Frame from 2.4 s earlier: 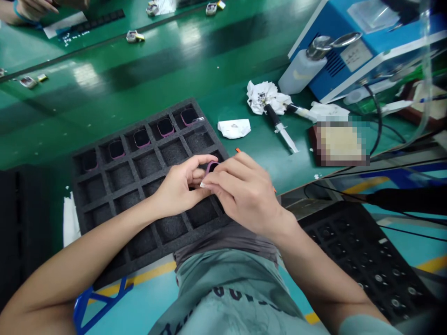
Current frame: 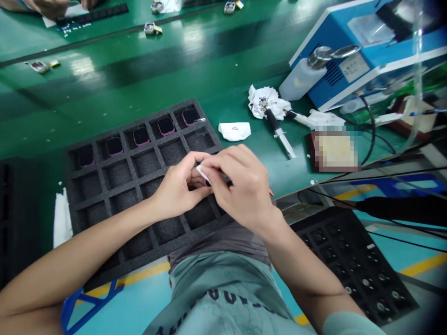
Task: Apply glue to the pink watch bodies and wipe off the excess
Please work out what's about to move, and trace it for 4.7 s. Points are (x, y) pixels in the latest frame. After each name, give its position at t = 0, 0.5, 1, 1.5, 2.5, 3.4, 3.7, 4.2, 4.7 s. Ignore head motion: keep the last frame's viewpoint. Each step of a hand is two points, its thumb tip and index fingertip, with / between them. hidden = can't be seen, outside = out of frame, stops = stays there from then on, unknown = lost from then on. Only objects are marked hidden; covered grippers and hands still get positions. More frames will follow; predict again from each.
pink watch body: (207, 178) (214, 173) (214, 174) (214, 177) (209, 177) (203, 158) (207, 160) (209, 184) (216, 184)
small folded white wipe: (203, 172) (238, 168) (241, 163) (237, 169) (216, 174) (225, 183) (208, 178) (222, 157) (230, 173)
left hand: (217, 192)/(213, 163) (207, 185)/(215, 168) (204, 184)/(217, 168) (204, 183)/(217, 169) (203, 185)/(212, 168) (211, 177)/(207, 148) (213, 181)/(209, 151) (203, 208)/(218, 171) (216, 207)/(222, 172)
right hand: (209, 167)/(203, 173) (238, 162)/(236, 167) (243, 160)/(242, 165) (239, 166)/(237, 170) (220, 170)/(214, 173) (232, 174)/(230, 181) (227, 169)/(221, 175) (228, 149)/(225, 153) (236, 164)/(233, 169)

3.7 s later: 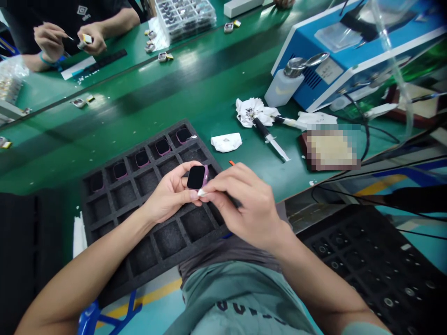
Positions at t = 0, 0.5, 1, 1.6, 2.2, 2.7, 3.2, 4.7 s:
pink watch body: (198, 177) (201, 199) (207, 198) (202, 198) (198, 190) (203, 186) (199, 188) (158, 155)
small folded white wipe: (201, 193) (214, 171) (223, 185) (215, 179) (218, 181) (217, 188) (216, 187) (237, 167)
left hand: (203, 196)/(200, 168) (195, 223)/(210, 185) (209, 220)/(212, 186) (204, 222)/(208, 186) (196, 214)/(202, 179) (202, 204)/(202, 181) (199, 201)/(199, 183) (175, 167)/(157, 150)
right hand: (213, 185)/(207, 191) (215, 165)/(214, 169) (224, 178)/(222, 183) (219, 179)/(218, 184) (221, 174)/(220, 178) (217, 181)/(217, 187) (212, 183)/(212, 186) (202, 140)/(201, 133)

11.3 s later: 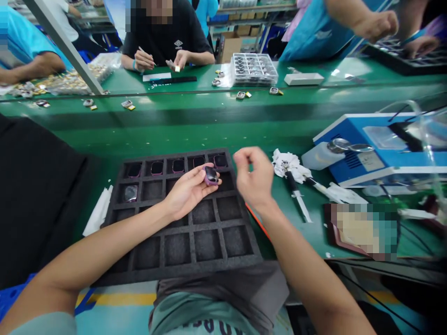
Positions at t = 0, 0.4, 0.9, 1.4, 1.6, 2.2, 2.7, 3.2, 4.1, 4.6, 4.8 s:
pink watch body: (211, 175) (194, 160) (186, 156) (195, 165) (200, 168) (207, 179) (206, 174) (203, 174) (223, 195) (223, 185) (223, 181)
clear protective film: hidden hidden (228, 157) (265, 110) (280, 102) (283, 82) hidden hidden hidden hidden hidden
left hand: (206, 170)/(212, 165) (190, 158)/(194, 149) (182, 156)/(186, 149) (203, 175)/(193, 155) (208, 178)/(199, 158) (213, 190)/(209, 170) (213, 190)/(206, 166) (213, 187)/(206, 168) (230, 203)/(224, 184) unknown
right hand: (240, 156)/(235, 163) (215, 177)/(215, 178) (228, 161)/(224, 161) (267, 109)/(268, 103) (289, 92)/(285, 91) (284, 85)/(277, 87) (220, 164)/(215, 158) (207, 184)/(205, 181) (211, 167)/(207, 164) (267, 151)/(261, 148) (350, 202)/(348, 196)

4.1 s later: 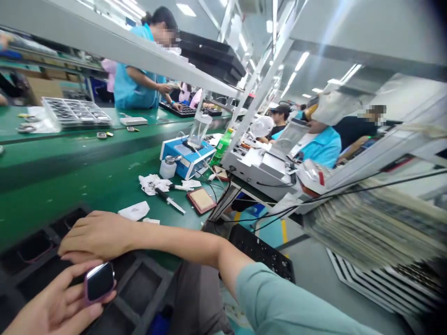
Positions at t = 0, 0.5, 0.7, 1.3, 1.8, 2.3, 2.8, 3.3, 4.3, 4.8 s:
pink watch body: (100, 282) (95, 269) (93, 264) (96, 265) (96, 271) (100, 270) (105, 267) stops
black glue syringe: (170, 201) (170, 201) (170, 201) (178, 200) (158, 175) (82, 206) (101, 217) (90, 224) (91, 225) (112, 215)
right hand: (70, 256)/(64, 255) (128, 201)/(123, 200) (197, 201)/(196, 197) (191, 204)/(188, 200) (165, 163)/(163, 163) (135, 167)/(125, 173) (169, 172)/(155, 200) (140, 181)/(154, 201) (141, 178)/(154, 201) (168, 173)/(157, 199)

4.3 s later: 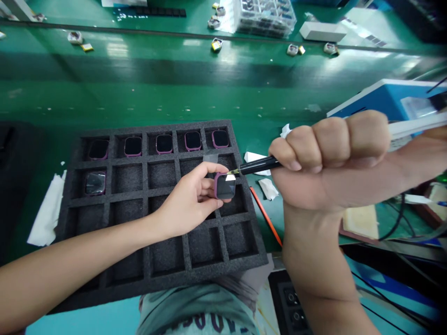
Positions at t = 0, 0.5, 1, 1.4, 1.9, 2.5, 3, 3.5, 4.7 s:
black glue syringe: (333, 146) (332, 146) (331, 146) (333, 148) (329, 148) (328, 149) (324, 150) (323, 150) (321, 153)

